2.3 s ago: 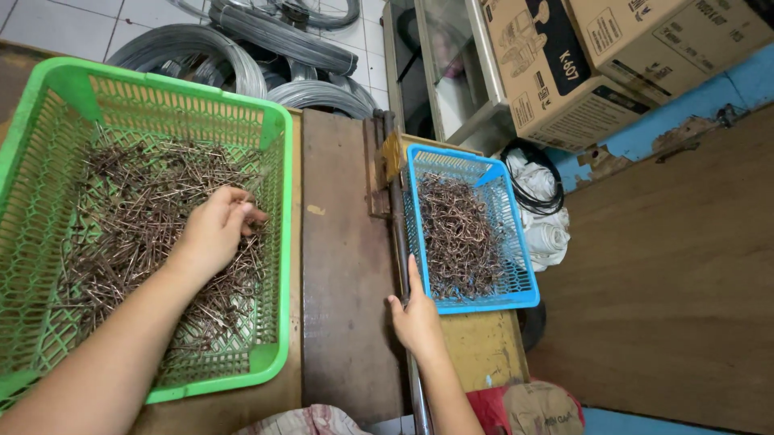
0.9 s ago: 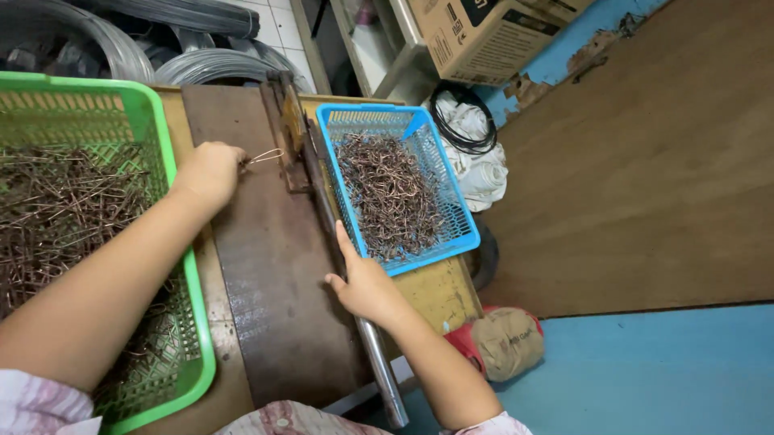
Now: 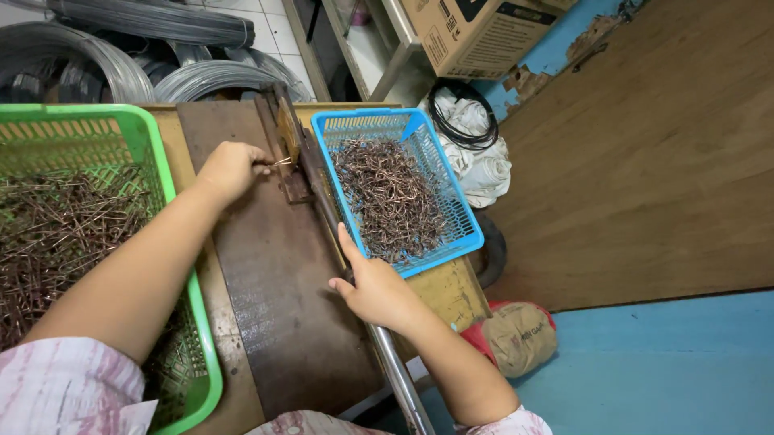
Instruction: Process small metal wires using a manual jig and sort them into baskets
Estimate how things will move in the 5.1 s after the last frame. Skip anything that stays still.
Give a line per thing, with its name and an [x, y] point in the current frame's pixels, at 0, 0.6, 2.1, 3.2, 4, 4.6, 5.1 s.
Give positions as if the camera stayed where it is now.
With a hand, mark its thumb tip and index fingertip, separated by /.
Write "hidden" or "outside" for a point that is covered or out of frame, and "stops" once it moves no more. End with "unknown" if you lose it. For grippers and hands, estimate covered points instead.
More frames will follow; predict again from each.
metal jig lever handle: [337, 239] [337, 238] [346, 251] [345, 259] stops
small copper wire loop: [279, 162] [296, 158] [297, 159] [297, 159] [297, 159] hidden hidden
left hand: [267, 169]/[272, 164] [280, 164]/[286, 157] [394, 205]/[393, 174] [397, 211]/[391, 194] [399, 213]/[394, 200] [394, 220]/[390, 178] [396, 215]/[387, 175]
right hand: [333, 286]/[340, 226] [334, 286]/[342, 229] [339, 280]/[344, 242] [335, 285]/[345, 244] [343, 283]/[348, 246] [341, 283]/[345, 253] [340, 284]/[346, 257]

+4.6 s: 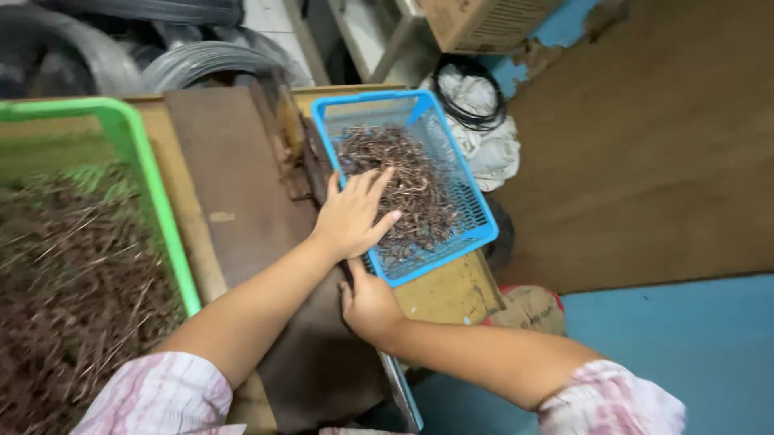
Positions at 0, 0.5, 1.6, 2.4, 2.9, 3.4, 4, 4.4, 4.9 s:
metal jig lever handle: [345, 266] [345, 262] [344, 262] [335, 250] [333, 244] [342, 246] [336, 247] [333, 245] [349, 228]
left hand: [399, 215]/[393, 168] [401, 210]/[389, 165] [379, 210]/[378, 174] [273, 162]/[262, 147] [272, 153]/[267, 151] [268, 156]/[264, 152] [277, 158]/[274, 153] [276, 154]/[273, 155] [284, 200]/[288, 198]
right hand: [344, 284]/[347, 251] [343, 285]/[347, 255] [335, 286]/[344, 251] [331, 294]/[343, 236] [340, 295]/[342, 238] [345, 294]/[346, 233] [341, 294]/[341, 239] [337, 294]/[340, 237] [353, 282]/[354, 209]

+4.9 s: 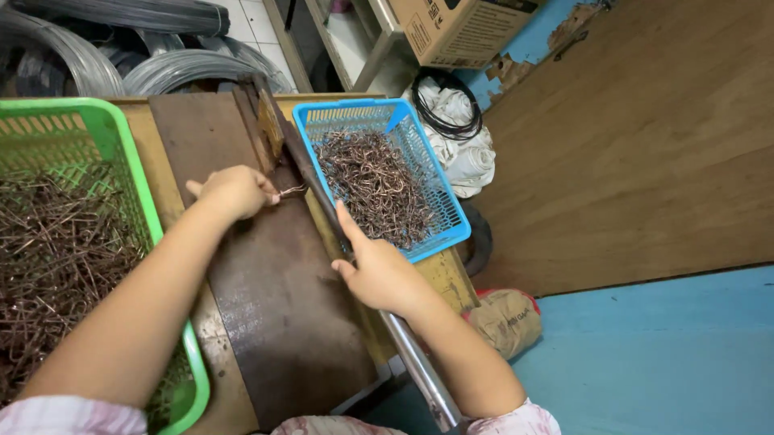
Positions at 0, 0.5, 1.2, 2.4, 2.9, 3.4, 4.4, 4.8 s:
metal jig lever handle: [334, 220] [322, 246] [323, 245] [322, 246] [326, 239] [324, 235] [326, 240] [325, 242]
left hand: [271, 198]/[275, 197] [295, 229]/[294, 219] [280, 220]/[274, 210] [215, 249]/[200, 200] [146, 270]/[79, 228] [165, 294]/[107, 229] [96, 299]/[105, 261] [118, 303]/[108, 275]
right hand: [337, 269]/[338, 203] [320, 289]/[327, 232] [319, 285]/[327, 232] [320, 282]/[327, 230] [323, 280]/[329, 228] [325, 274]/[332, 222] [324, 275]/[329, 224] [322, 277]/[327, 226]

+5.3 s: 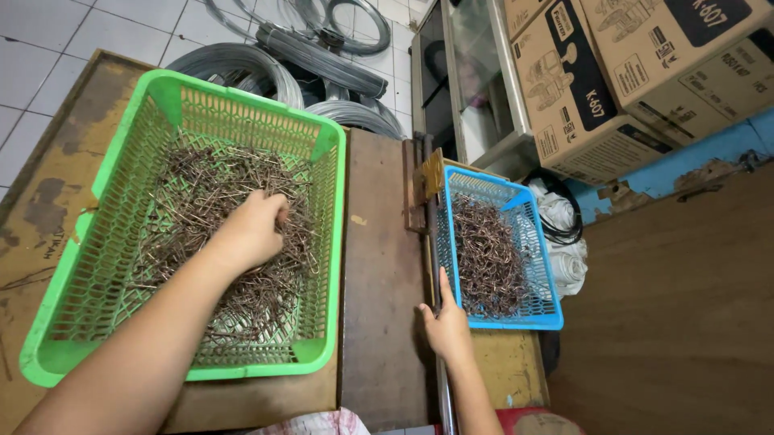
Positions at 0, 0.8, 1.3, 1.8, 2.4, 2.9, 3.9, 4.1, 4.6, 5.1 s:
left hand: [276, 241]/[282, 228] [291, 233]/[294, 225] [300, 216]/[293, 197] [299, 201]/[295, 193] [301, 199]/[298, 188] [287, 219]/[293, 178] [304, 243]/[305, 172] [315, 218]/[315, 203] [303, 200]/[311, 211] [296, 192]/[312, 190]

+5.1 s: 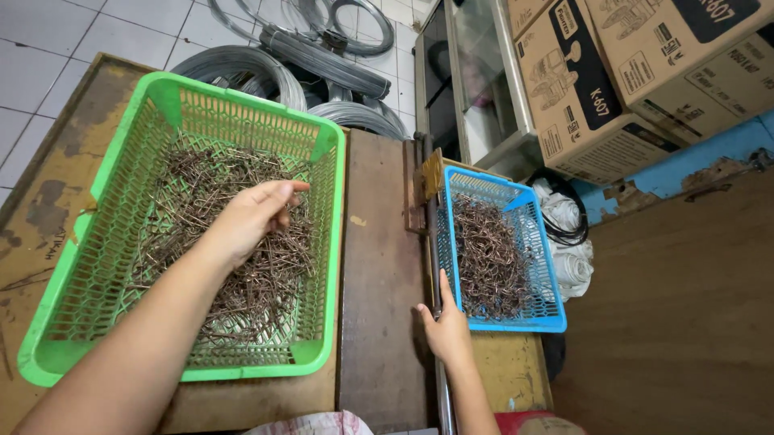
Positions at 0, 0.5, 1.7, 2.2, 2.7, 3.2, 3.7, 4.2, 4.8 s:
metal jig lever handle: [435, 280] [436, 281] [439, 281] [461, 274] [461, 270] [447, 272] [442, 272] [442, 277] [442, 283]
small copper wire loop: [294, 197] [301, 225] [349, 218] [401, 201] [402, 196] [411, 199] [411, 198] [434, 197] [434, 197]
left hand: [292, 190]/[308, 189] [300, 210]/[290, 195] [346, 224]/[357, 207] [375, 205]/[390, 203] [389, 196]/[399, 192] [398, 197]/[404, 195] [398, 197]/[401, 193] [448, 236]/[463, 227] [490, 285]/[488, 266]
right hand: [421, 307]/[444, 270] [423, 309]/[444, 270] [427, 313]/[443, 269] [455, 298]/[465, 249] [453, 301]/[464, 253] [440, 307]/[449, 262] [435, 307]/[446, 264] [435, 306]/[447, 269] [432, 308]/[442, 292]

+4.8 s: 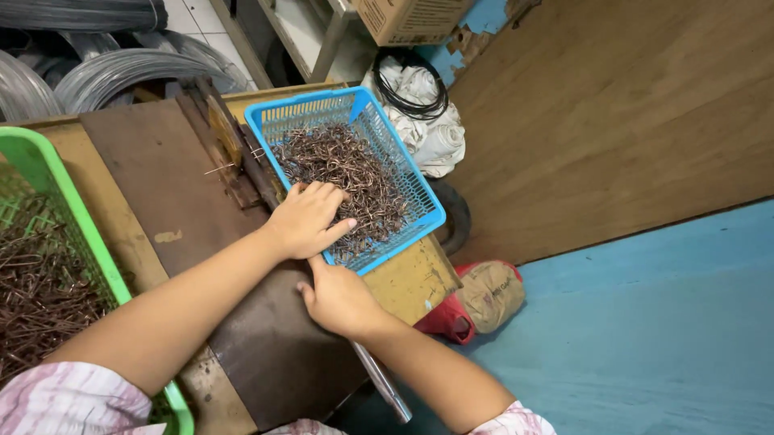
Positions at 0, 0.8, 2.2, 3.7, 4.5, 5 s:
metal jig lever handle: [304, 250] [305, 253] [304, 251] [293, 256] [285, 246] [288, 249]
left hand: [354, 224]/[346, 202] [356, 229]/[340, 210] [356, 230]/[344, 199] [346, 241]/[339, 206] [310, 222]/[305, 206] [207, 181]/[205, 175]
right hand: [302, 286]/[309, 259] [302, 282]/[312, 259] [304, 281]/[308, 269] [297, 289]/[303, 271] [293, 289]/[298, 267] [299, 289]/[293, 244]

